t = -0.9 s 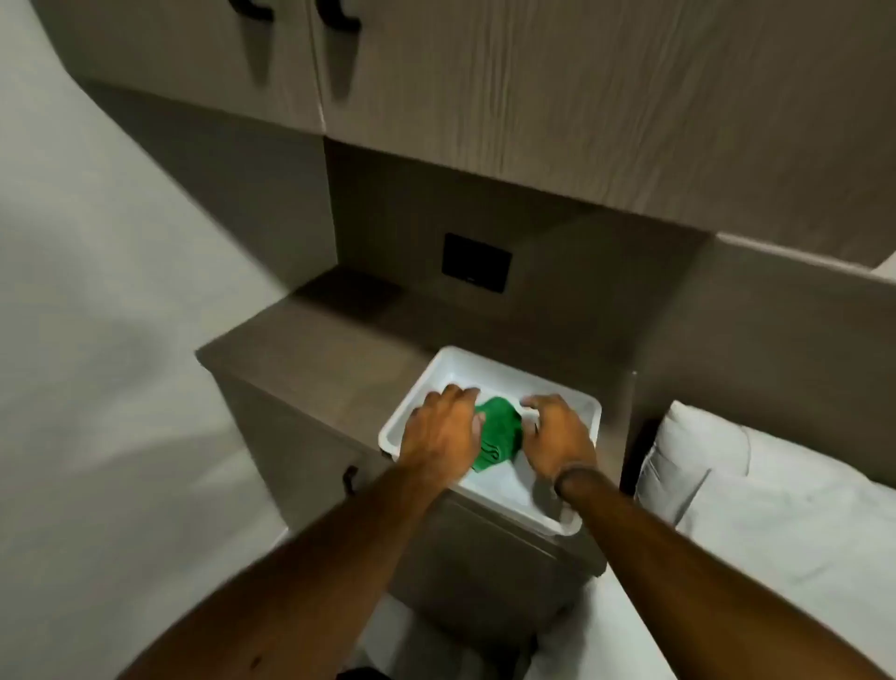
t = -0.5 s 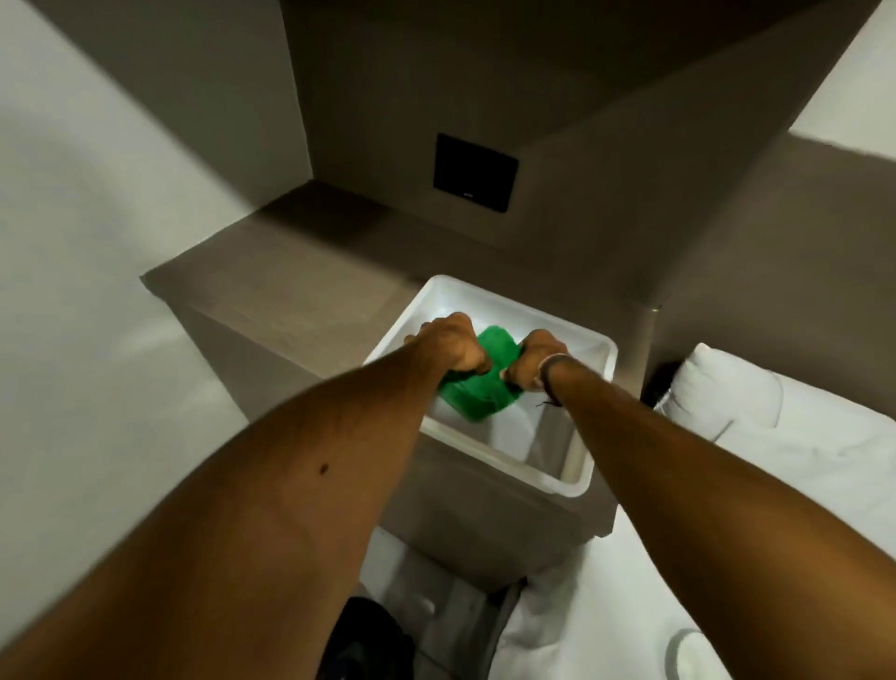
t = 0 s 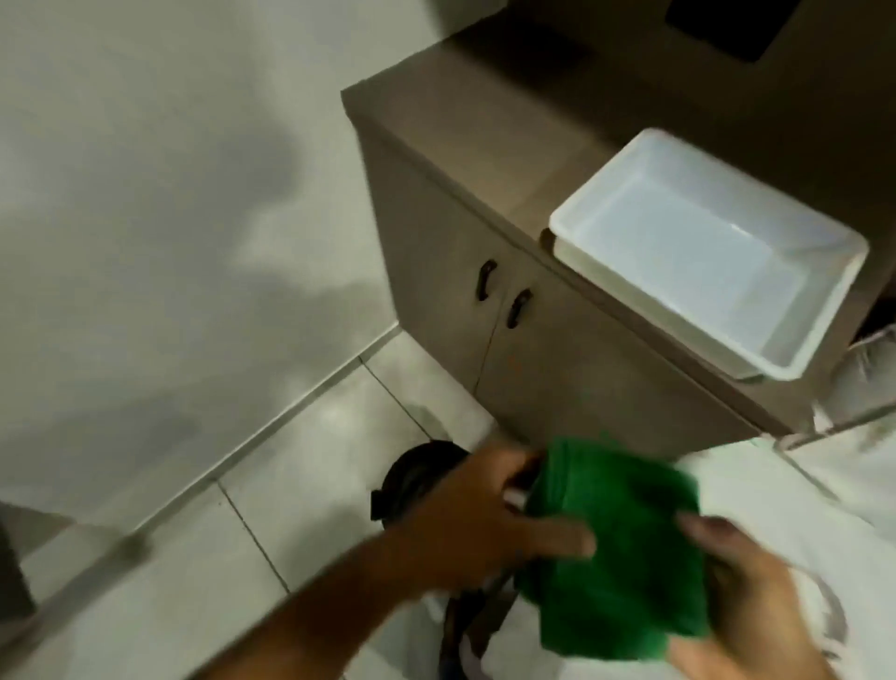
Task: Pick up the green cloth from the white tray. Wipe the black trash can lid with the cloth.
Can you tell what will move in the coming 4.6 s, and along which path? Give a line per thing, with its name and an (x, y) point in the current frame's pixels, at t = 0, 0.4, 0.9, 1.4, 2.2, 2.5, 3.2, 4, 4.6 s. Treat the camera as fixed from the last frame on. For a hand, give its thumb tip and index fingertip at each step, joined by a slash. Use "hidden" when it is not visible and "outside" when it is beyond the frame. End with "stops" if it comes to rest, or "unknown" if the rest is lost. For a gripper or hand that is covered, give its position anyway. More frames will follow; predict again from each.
green cloth: (613, 550) (472, 631) (444, 487) (411, 487) (446, 458) (490, 502) (431, 514) (416, 476) (416, 500)
left hand: (586, 548)/(580, 495) (404, 629)/(375, 571) (430, 533)/(383, 486) (430, 542)/(393, 491) (433, 560)/(384, 488) (434, 561)/(389, 489) (430, 547)/(386, 487) (426, 570)/(388, 485) (425, 568)/(392, 486)
right hand: (648, 489)/(571, 452) (487, 589)/(466, 594) (419, 493)/(433, 467) (391, 497)/(397, 469) (439, 461)/(446, 453) (479, 504)/(491, 509) (411, 523)/(419, 495) (401, 482)/(404, 464) (408, 510)/(402, 486)

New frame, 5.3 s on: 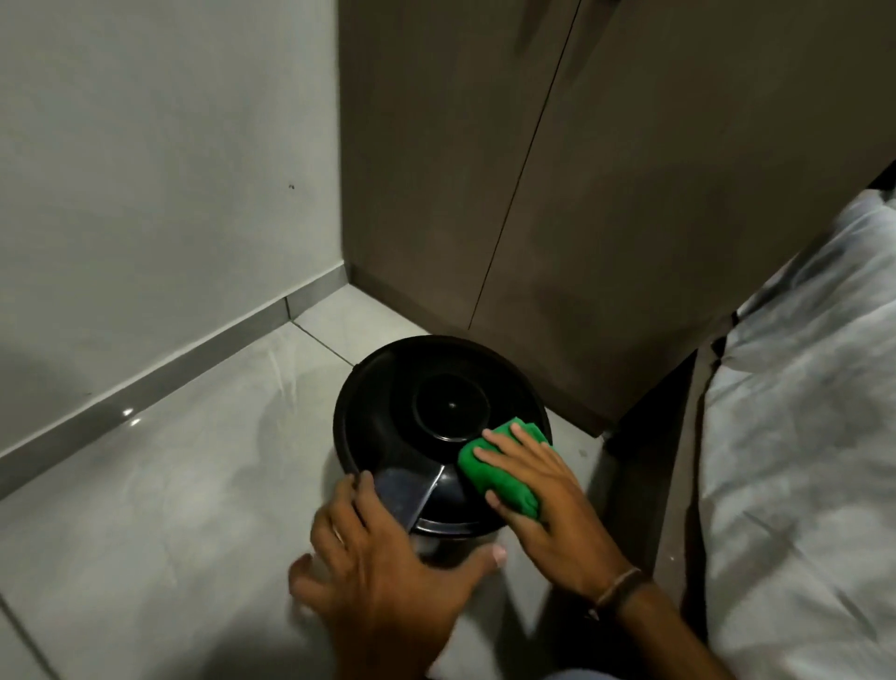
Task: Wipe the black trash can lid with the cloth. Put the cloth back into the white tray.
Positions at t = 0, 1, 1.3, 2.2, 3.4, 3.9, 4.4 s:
green cloth: (501, 465) (504, 477) (505, 409) (476, 386) (406, 407) outside outside
left hand: (510, 539)/(360, 463) (449, 521)/(369, 371) (452, 522)/(369, 370) (457, 525)/(367, 375) (399, 423)/(369, 367) unknown
right hand: (486, 497)/(474, 445) (460, 500)/(497, 433) (493, 428)/(509, 384) (471, 415)/(462, 368) (396, 400)/(380, 376) unknown

